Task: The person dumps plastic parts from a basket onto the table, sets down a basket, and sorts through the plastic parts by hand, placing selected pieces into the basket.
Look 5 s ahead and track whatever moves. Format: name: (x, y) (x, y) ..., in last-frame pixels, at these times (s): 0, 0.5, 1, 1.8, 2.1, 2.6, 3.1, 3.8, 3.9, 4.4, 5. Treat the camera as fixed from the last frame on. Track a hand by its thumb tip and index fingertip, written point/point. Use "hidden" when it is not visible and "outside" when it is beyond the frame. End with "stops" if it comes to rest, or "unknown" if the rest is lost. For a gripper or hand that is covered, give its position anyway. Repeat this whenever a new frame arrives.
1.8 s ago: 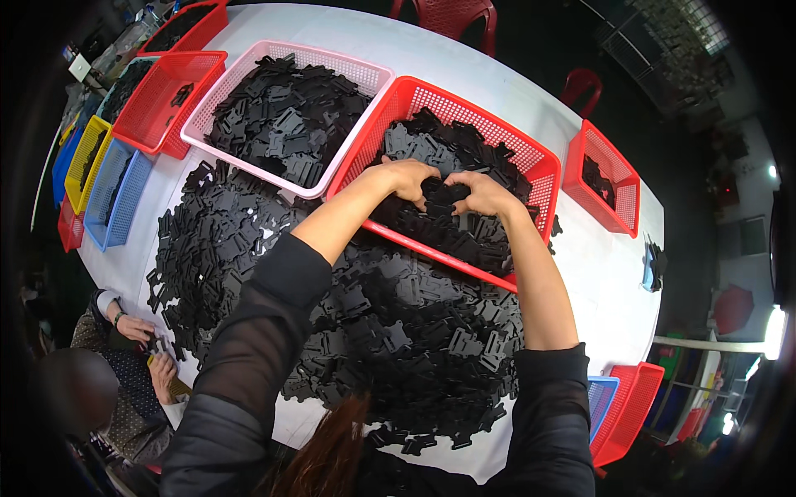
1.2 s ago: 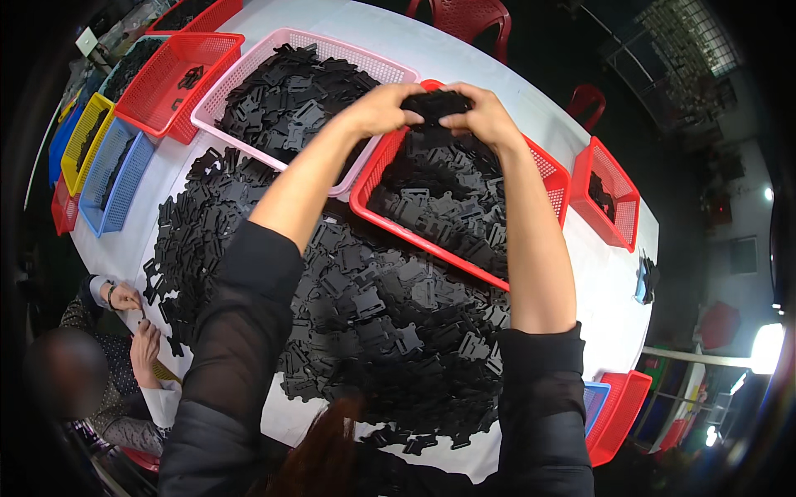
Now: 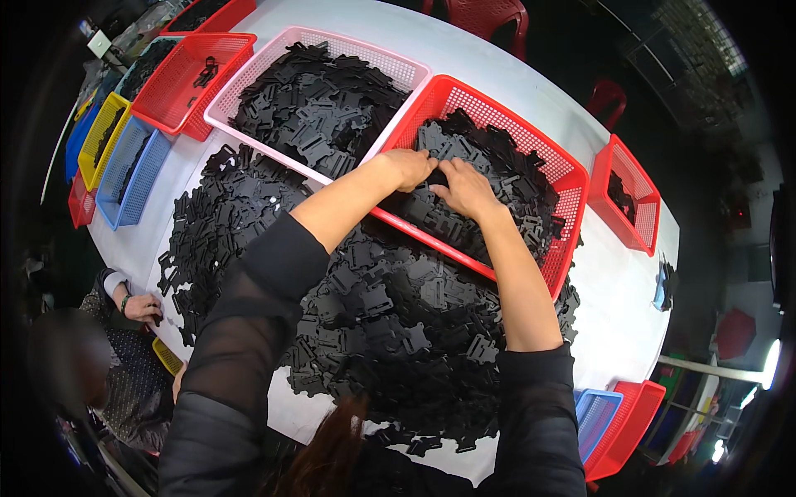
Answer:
handful of black plastic parts: (435, 176) (446, 166) (459, 124) (296, 118) hidden hidden hidden hidden hidden hidden hidden
left hand: (408, 178)/(427, 163) (417, 177)/(438, 154) (439, 126)/(445, 107) (261, 134)/(263, 113) (255, 200)/(255, 175) (204, 450)/(217, 477) unknown
right hand: (435, 191)/(443, 168) (442, 168)/(456, 159) (461, 108)/(472, 111) (341, 114)/(377, 101) (311, 124)/(326, 86) (368, 216)/(379, 178) (533, 425)/(566, 412) (570, 366)/(579, 352) (571, 325)/(577, 310) (557, 228)/(558, 213) (544, 297)/(544, 282)

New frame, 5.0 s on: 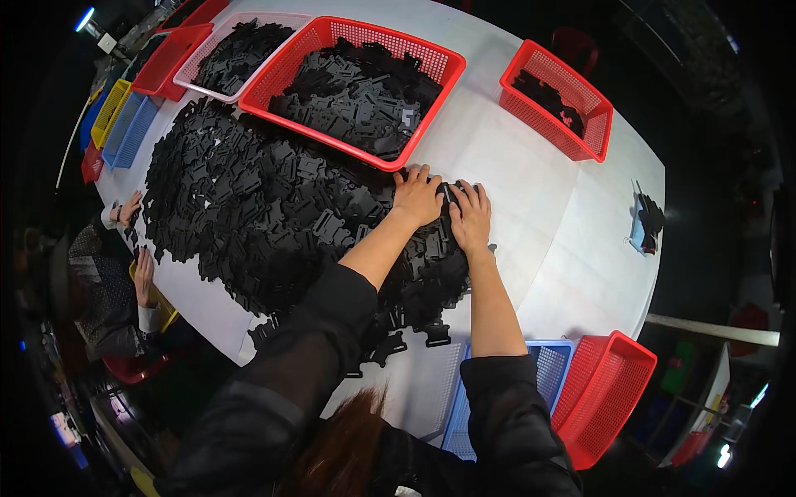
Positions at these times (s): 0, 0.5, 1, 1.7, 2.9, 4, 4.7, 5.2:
blue plastic basket: (510, 398) (510, 398) (510, 398) (510, 398) (506, 402) (310, 441) (289, 405) (289, 405)
dark red plastic chair: (285, 430) (285, 430) (285, 430) (259, 420) hidden hidden hidden hidden
left hand: (439, 196)/(436, 176) (445, 253)/(451, 229) (389, 367)/(400, 354) (256, 468)/(248, 462) (210, 340)/(215, 332) (270, 414)/(284, 398) (245, 376)/(241, 368) (292, 351)/(293, 334)
right hand: (452, 204)/(452, 186) (454, 253)/(460, 229) (473, 267)/(477, 233) (444, 402)/(437, 386) (469, 405)/(500, 394) (357, 474)/(377, 471) (328, 411)/(333, 409) (332, 359)/(332, 345)

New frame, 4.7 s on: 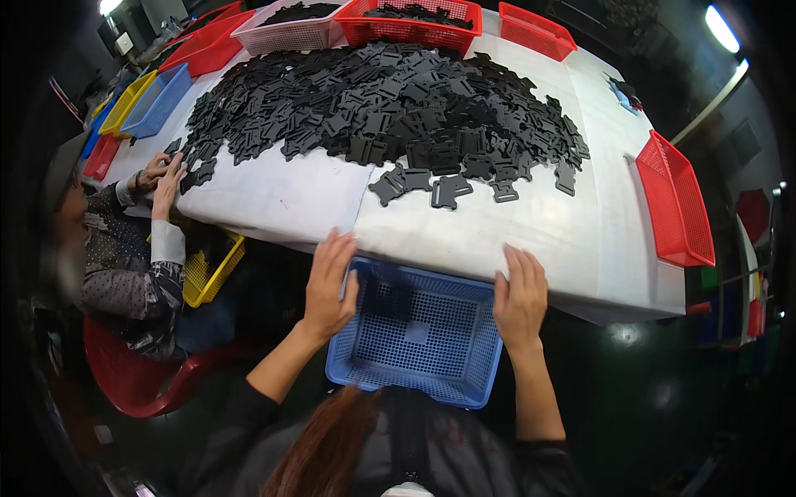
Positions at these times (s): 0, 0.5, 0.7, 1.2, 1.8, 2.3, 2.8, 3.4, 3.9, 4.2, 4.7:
black plastic buckle: (449, 190) (449, 190) (449, 190) (450, 228) hidden hidden hidden hidden hidden hidden hidden
black plastic buckle: hidden hidden (504, 188) (504, 188) (498, 187) (495, 212) (517, 251) (511, 252) (504, 237) (484, 244) hidden
black plastic buckle: hidden hidden hidden hidden hidden (439, 232) (443, 235) (440, 244) (446, 239) (417, 231) hidden
black plastic buckle: hidden hidden hidden hidden hidden hidden (520, 215) (525, 215) (524, 224) (509, 230) hidden
left hand: (357, 277)/(360, 242) (425, 208)/(426, 181) (413, 232)/(418, 203) (403, 240)/(403, 211) (441, 196)/(450, 171) (463, 185)/(473, 160) (434, 256)/(439, 227) (427, 234)/(427, 229) (428, 251)/(442, 228) (449, 272)/(466, 243) (415, 236)/(420, 212)
right hand: (493, 275)/(507, 246) (477, 195)/(477, 167) (476, 219)/(477, 193) (465, 234)/(471, 209) (482, 198)/(495, 171) (494, 233)/(500, 209) (526, 199)/(527, 192) (517, 262)/(519, 245) (525, 243)/(531, 225) (480, 267)/(490, 239) (479, 218)/(468, 196)

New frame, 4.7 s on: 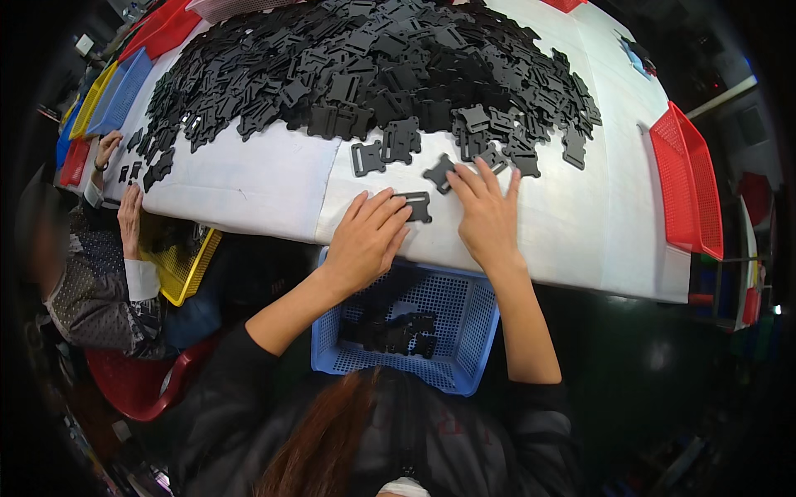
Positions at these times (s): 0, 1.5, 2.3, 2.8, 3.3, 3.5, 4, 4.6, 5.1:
black plastic buckle: hidden hidden hidden hidden (486, 170) (486, 218) (480, 229) stops
black plastic buckle: hidden hidden hidden hidden hidden (463, 195) (440, 201) (442, 210) (442, 210)
left hand: (394, 226)/(400, 198) (363, 187)/(349, 158) (376, 203)/(387, 183) (401, 234)/(407, 190) (450, 167)/(483, 149) (439, 208)/(454, 193) (446, 181)/(453, 166) (440, 180)/(447, 159) (444, 179)/(451, 156)
right hand: (472, 203)/(458, 177) (470, 194)/(450, 171) (477, 216)/(472, 185) (430, 246)/(431, 212) (488, 193)/(501, 171) (493, 225)/(502, 205) (495, 215)/(502, 198) (521, 166)/(530, 147) (529, 210)/(536, 191)

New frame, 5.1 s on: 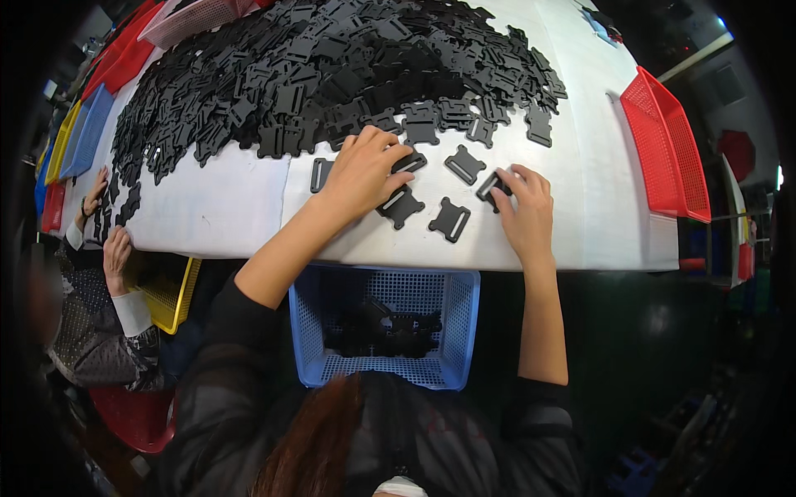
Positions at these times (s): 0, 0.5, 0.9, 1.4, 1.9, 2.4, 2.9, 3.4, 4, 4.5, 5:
black plastic buckle: (449, 220) (449, 220) (416, 204) hidden hidden hidden hidden hidden hidden hidden hidden
black plastic buckle: hidden hidden hidden hidden (415, 199) (420, 210) (410, 224) (407, 245) stops
black plastic buckle: hidden hidden hidden hidden (469, 178) (488, 206) stops
black plastic buckle: hidden hidden hidden hidden hidden (422, 174) (412, 193) (407, 191) (414, 196) (416, 204) (416, 204)
left hand: (402, 174)/(407, 149) (329, 214)/(331, 188) (394, 200)/(408, 163) (412, 168)/(422, 144) (415, 180)/(423, 153) (415, 199)/(419, 177) (414, 205)/(417, 179) (410, 216)/(413, 178) (413, 170)/(417, 157) (390, 183)/(386, 164) (394, 143)/(392, 122)
right hand: (496, 193)/(502, 173) (433, 191)/(439, 160) (437, 201)/(455, 165) (450, 156)/(453, 132) (482, 193)/(474, 179) (467, 130)/(462, 117) (478, 182)/(470, 164) (471, 186)/(464, 160) (492, 174)/(495, 151) (443, 135)/(459, 112) (442, 122)/(439, 102)

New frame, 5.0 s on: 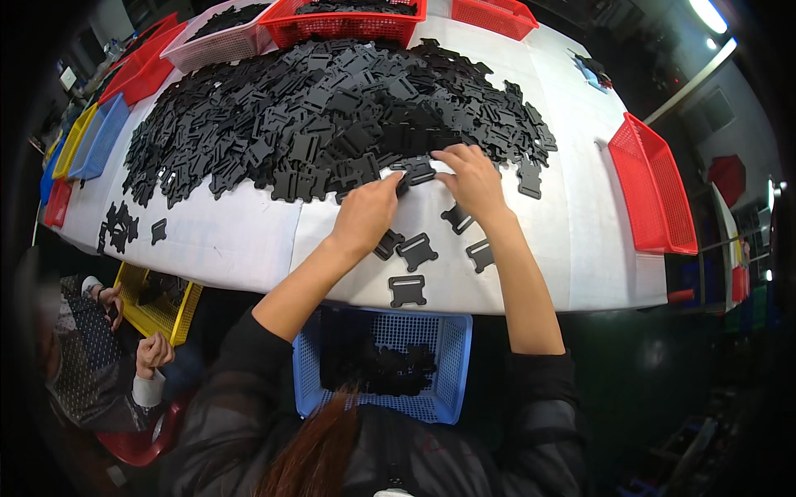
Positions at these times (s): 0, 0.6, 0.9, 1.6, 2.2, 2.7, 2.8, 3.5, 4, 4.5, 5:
black plastic buckle: hidden hidden hidden hidden hidden (395, 227) (415, 247) (449, 274) stops
left hand: (397, 194)/(397, 174) (379, 251)/(381, 230) (388, 254)/(385, 226) (369, 208)/(380, 191) (390, 309)/(402, 287) (382, 233)/(382, 203) (390, 254)/(396, 221) (403, 229)/(405, 207) (354, 254)/(354, 230) (371, 239)/(374, 224) (362, 248)/(370, 209)
right hand: (441, 176)/(440, 157) (439, 187)/(438, 173) (470, 187)/(472, 171) (470, 232)/(484, 204) (411, 314)/(422, 284) (395, 217)/(395, 188) (415, 238)/(413, 208) (459, 227)/(461, 204) (465, 248)/(467, 226) (487, 224)/(488, 213) (491, 254)/(494, 230)

